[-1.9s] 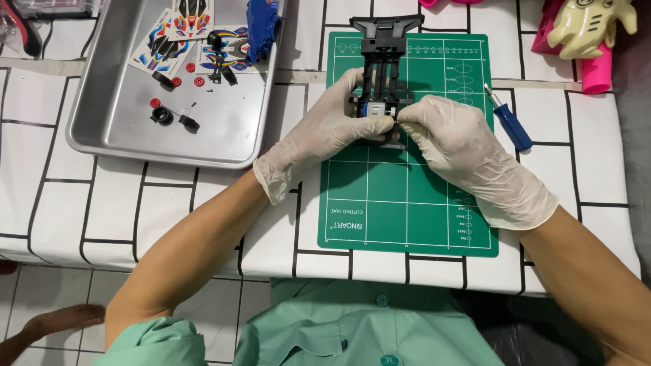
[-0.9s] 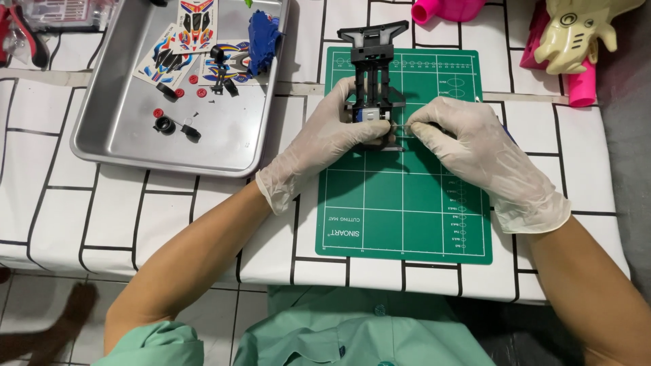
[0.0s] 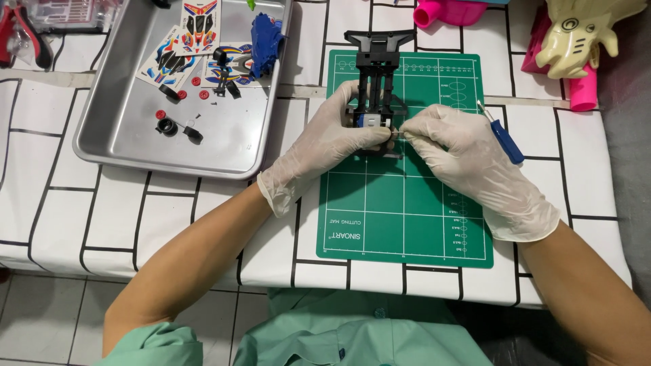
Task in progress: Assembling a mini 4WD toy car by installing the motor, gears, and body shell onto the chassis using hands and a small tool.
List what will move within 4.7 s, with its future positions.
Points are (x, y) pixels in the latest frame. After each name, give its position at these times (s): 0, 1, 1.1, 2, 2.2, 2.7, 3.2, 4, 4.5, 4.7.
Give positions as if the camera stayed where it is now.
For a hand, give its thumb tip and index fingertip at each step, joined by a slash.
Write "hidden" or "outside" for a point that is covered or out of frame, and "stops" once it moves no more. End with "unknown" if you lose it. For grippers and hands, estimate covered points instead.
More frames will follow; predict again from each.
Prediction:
black wheel with metal axle: hidden (429, 127) (429, 129) (427, 127) (426, 127) (424, 130) (420, 133) (419, 134) (414, 123) (414, 124)
right hand: (411, 131)/(399, 135) (419, 126)/(407, 117) (417, 129)/(406, 121) (416, 136)/(407, 123) (416, 133)/(402, 120) (411, 136)/(401, 125) (407, 139)/(397, 127) (405, 142)/(395, 130) (405, 139)/(401, 107) (405, 139)/(402, 111)

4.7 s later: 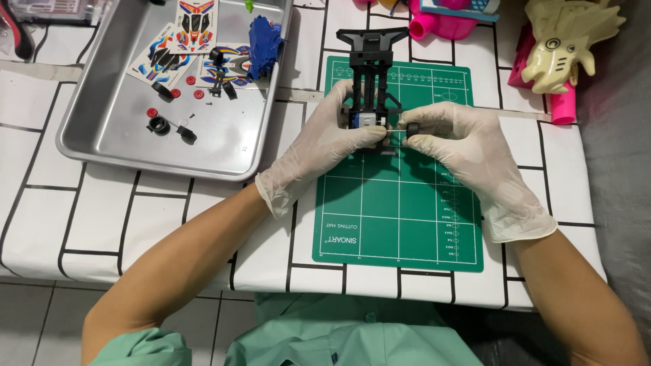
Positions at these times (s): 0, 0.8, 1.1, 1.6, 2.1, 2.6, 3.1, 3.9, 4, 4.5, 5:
black wheel with metal axle: (412, 130) (405, 134) (404, 133) (402, 132) (401, 132) (401, 131) (404, 129) (403, 130) (402, 131) stops
left hand: (389, 130)/(372, 96) (392, 132)/(375, 93) (391, 131)/(374, 94) (391, 133)/(373, 98) (391, 128)/(373, 91) (392, 132)/(377, 93) (363, 119)/(374, 98) (388, 134)/(379, 94) (387, 139)/(376, 96) (391, 142)/(379, 99) (395, 140)/(380, 99)

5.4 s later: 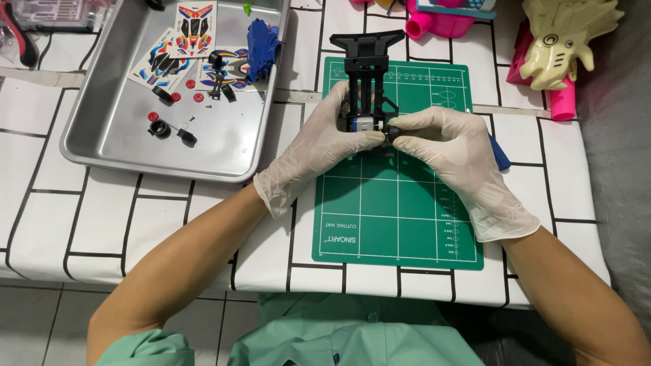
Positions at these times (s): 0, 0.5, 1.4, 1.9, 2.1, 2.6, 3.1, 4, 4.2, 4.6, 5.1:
black toy car chassis: (366, 94) (366, 94) (366, 94) (385, 102) (388, 104) (398, 103) (414, 95) (412, 95) (415, 93) (418, 82) (407, 73)
black wheel with metal axle: (393, 133) (391, 134) (391, 130) hidden hidden hidden (436, 129) (434, 127) (436, 125) (438, 116) (429, 107)
small black wheel: (228, 94) (228, 94) (228, 94) (228, 94) (228, 94) (228, 94) (228, 94) (264, 69) (337, 93) (381, 120) (373, 112)
left hand: (397, 142)/(379, 102) (396, 145)/(378, 105) (393, 136)/(373, 98) (399, 132)/(390, 94) (402, 138)/(389, 94) (397, 150)/(385, 85) (333, 69)/(326, 80) (266, 85)/(259, 72) (346, 105)/(339, 82) (388, 131)/(389, 103) (382, 124)/(381, 98)
right hand: (392, 144)/(393, 120) (390, 145)/(391, 121) (389, 141)/(393, 118) (395, 125)/(396, 87) (396, 132)/(393, 98) (394, 131)/(398, 99) (402, 132)/(412, 86) (403, 127)/(413, 85) (403, 123)/(415, 83) (404, 115)/(421, 77) (393, 108)/(411, 68)

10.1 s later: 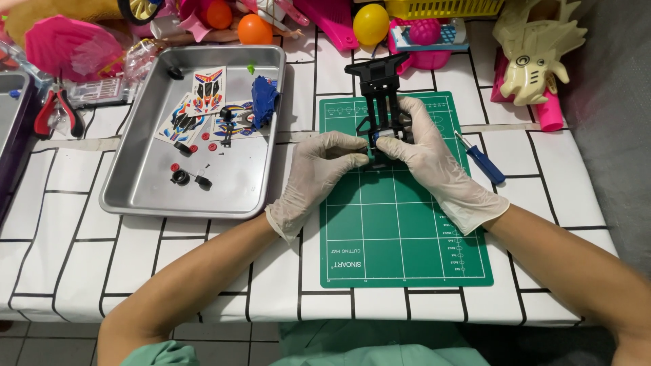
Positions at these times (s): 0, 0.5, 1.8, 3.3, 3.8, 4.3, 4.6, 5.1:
left hand: (372, 160)/(367, 140) (368, 154)/(363, 139) (368, 154)/(363, 151) (367, 161)/(366, 146) (367, 166)/(369, 154) (373, 157)/(365, 136) (371, 155)/(361, 131) (318, 128)/(307, 129)
right hand: (376, 141)/(384, 107) (372, 142)/(381, 107) (372, 143)/(380, 106) (373, 145)/(381, 113) (373, 147)/(379, 118) (375, 142)/(385, 109) (369, 151)/(383, 108) (365, 154)/(385, 112)

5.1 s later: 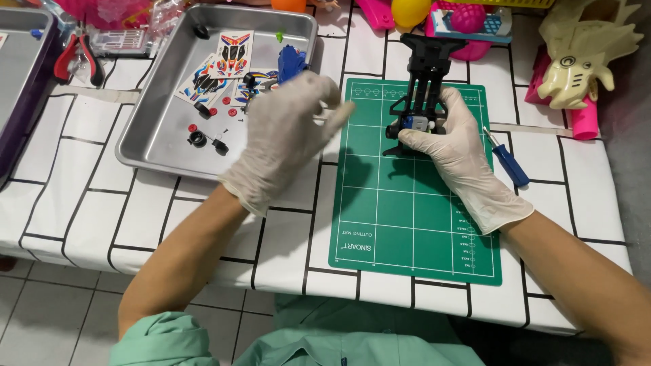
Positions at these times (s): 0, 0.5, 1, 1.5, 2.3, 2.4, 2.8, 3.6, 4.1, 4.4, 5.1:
black toy car chassis: (422, 98) (419, 97) (420, 97) (424, 95) (417, 100) (418, 100) (416, 102) stops
black rubber tire: (202, 110) (202, 107) (302, 72) (381, 130) (386, 135) stops
left hand: (346, 105)/(335, 105) (209, 119)/(200, 104) (293, 86)/(303, 60) (384, 141)/(383, 119) (389, 146)/(389, 124) (388, 146)/(388, 124) (389, 150)/(389, 128) (389, 153)/(386, 131) (386, 151)/(386, 131) (385, 150)/(386, 131) (391, 151)/(389, 136)

